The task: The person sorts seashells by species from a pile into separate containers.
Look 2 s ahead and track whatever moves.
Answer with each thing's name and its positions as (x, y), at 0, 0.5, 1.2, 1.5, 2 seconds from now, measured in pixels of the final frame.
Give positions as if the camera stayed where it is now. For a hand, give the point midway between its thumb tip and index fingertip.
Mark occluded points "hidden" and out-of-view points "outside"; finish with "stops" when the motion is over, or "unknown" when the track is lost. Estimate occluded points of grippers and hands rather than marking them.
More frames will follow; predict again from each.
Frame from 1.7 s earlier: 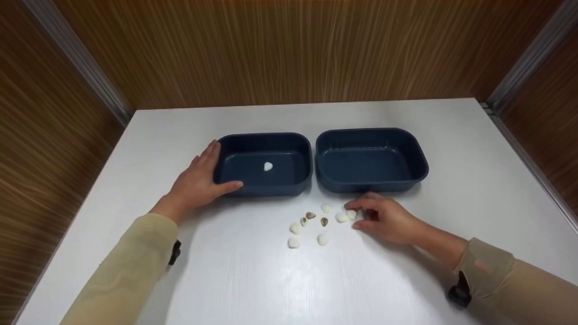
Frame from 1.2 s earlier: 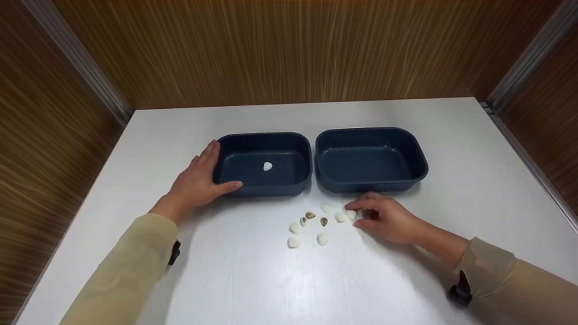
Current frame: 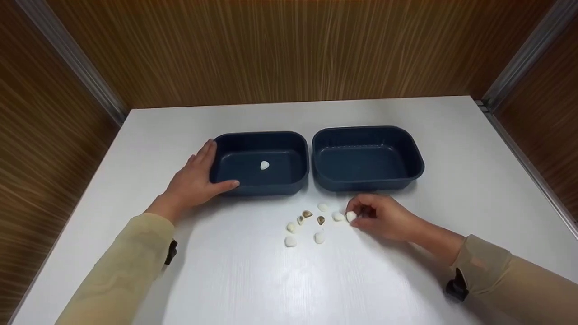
white seashell: (350, 217) (350, 217) (346, 205) (322, 180) (269, 159)
right hand: (355, 217) (356, 217) (350, 207) (327, 182) (274, 158)

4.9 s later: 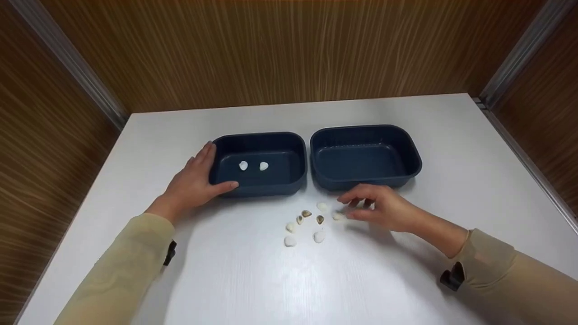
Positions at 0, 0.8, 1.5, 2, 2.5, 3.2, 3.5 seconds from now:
right hand: (349, 208) (344, 215) (342, 216) stops

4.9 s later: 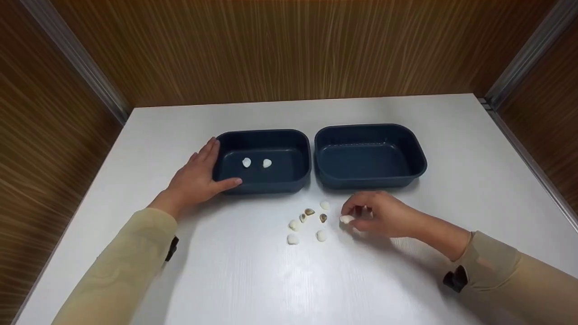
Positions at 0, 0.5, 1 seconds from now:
white seashell: (347, 218) (325, 187) (296, 163)
right hand: (352, 217) (332, 187) (304, 163)

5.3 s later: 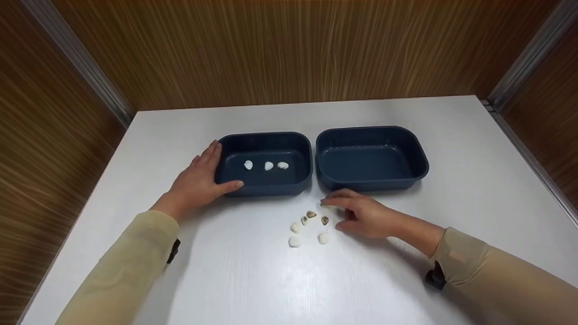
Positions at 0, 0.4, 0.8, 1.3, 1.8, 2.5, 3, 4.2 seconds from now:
white seashell: (327, 209) (327, 209) (331, 215) (341, 224) (341, 224) (342, 225) (342, 225) (331, 212)
right hand: (334, 212) (335, 212) (339, 217) (346, 224) (345, 225) (346, 226) (347, 227) (335, 213)

